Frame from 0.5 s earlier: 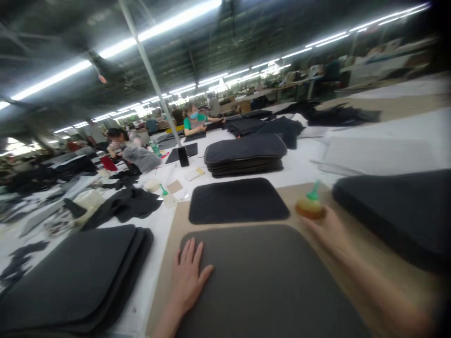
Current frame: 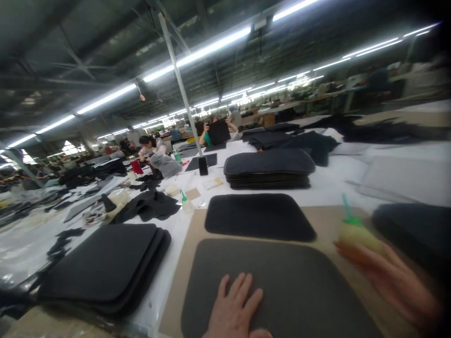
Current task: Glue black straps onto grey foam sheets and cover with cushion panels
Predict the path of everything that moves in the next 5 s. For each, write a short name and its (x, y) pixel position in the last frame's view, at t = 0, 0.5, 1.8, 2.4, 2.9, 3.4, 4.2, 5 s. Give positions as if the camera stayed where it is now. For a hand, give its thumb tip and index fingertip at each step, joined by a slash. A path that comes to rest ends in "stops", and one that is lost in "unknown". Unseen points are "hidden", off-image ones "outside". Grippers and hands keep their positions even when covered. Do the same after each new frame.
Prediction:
amber glue bottle with green nozzle: hidden hidden (201, 286) (216, 238) (216, 273) (214, 301) (223, 230) (216, 232)
left hand: (263, 335)/(264, 293) (269, 332)/(262, 289) outside/(255, 296) outside/(256, 294) outside/(258, 296) outside/(260, 298) (236, 276)/(228, 252) (236, 277)/(229, 254)

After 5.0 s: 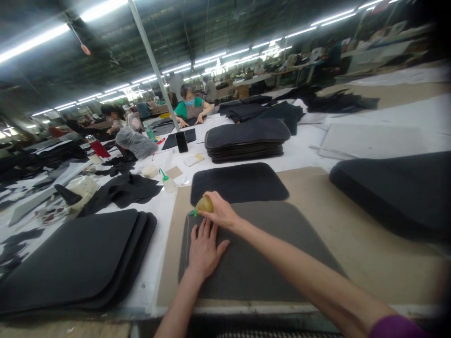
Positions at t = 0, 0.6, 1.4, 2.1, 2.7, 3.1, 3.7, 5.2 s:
amber glue bottle with green nozzle: (204, 206) (245, 195) (268, 195) (312, 195) (347, 204) (390, 231) outside (313, 280)
right hand: (201, 211)/(204, 197) (240, 198)/(244, 186) (263, 199)/(267, 186) (305, 197)/(309, 184) (339, 204)/(348, 191) (378, 231)/(384, 215) outside (309, 296)/(295, 260)

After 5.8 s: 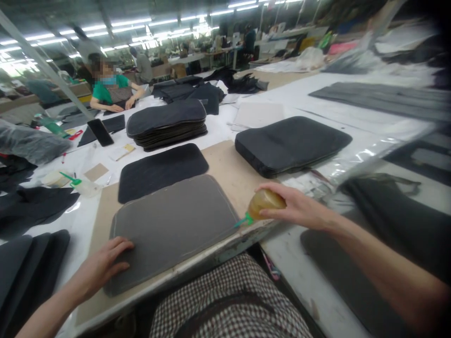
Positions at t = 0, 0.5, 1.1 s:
amber glue bottle with green nozzle: (265, 204) (274, 185) (248, 175)
left hand: (128, 260)/(135, 249) (123, 254)/(129, 247) (163, 180)/(163, 173)
right hand: (261, 211)/(256, 191) (277, 188)/(272, 177) (255, 174)/(246, 170)

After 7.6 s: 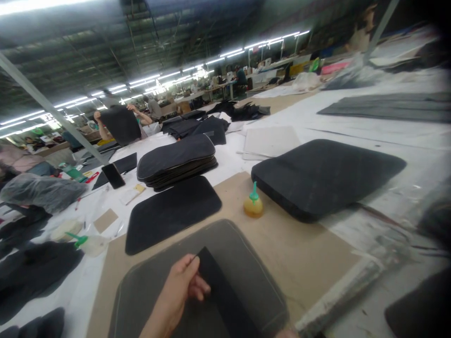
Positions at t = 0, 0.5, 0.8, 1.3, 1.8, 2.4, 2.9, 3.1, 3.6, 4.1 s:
black strap: (225, 296) (222, 275) (221, 275) (223, 281) (221, 281) (221, 280) stops
black strap: hidden hidden hidden (251, 310) (237, 324) (236, 331) outside (233, 337) outside outside
left hand: (201, 255)/(203, 264) (199, 232)/(197, 239) (199, 233)/(196, 239) (203, 240)/(208, 237) (205, 250)/(207, 241) (208, 252)/(208, 240) (202, 234)/(201, 228) (202, 231)/(202, 229) (202, 229)/(202, 232) (202, 229)/(203, 227)

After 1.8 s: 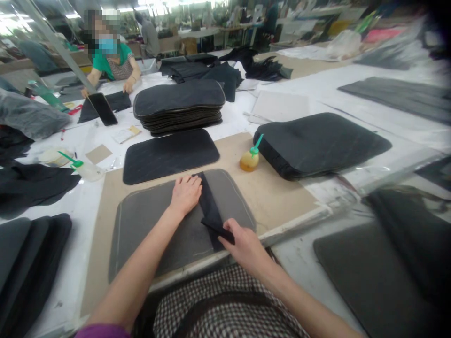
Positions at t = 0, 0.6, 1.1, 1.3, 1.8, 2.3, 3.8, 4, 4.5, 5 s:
black strap: (221, 231) (219, 235) (214, 238) (215, 238) (217, 239) (219, 244) (154, 223) (154, 220) (154, 220) (150, 229)
left hand: (202, 186)/(203, 181) (204, 187)/(204, 180) (199, 175)/(199, 171) (199, 173)/(199, 173) (200, 172)/(199, 174) (200, 172)/(201, 170) (137, 193)/(141, 200) (143, 189)/(141, 194) (145, 190)/(142, 195) (146, 201)/(151, 196)
right hand: (223, 237)/(223, 233) (228, 238)/(224, 235) (239, 246)/(219, 235) (239, 246)/(219, 234) (240, 246)/(221, 233) (244, 249)/(223, 237) (171, 244)/(164, 226) (167, 244)/(159, 229) (164, 248)/(154, 238) (153, 252)/(152, 244)

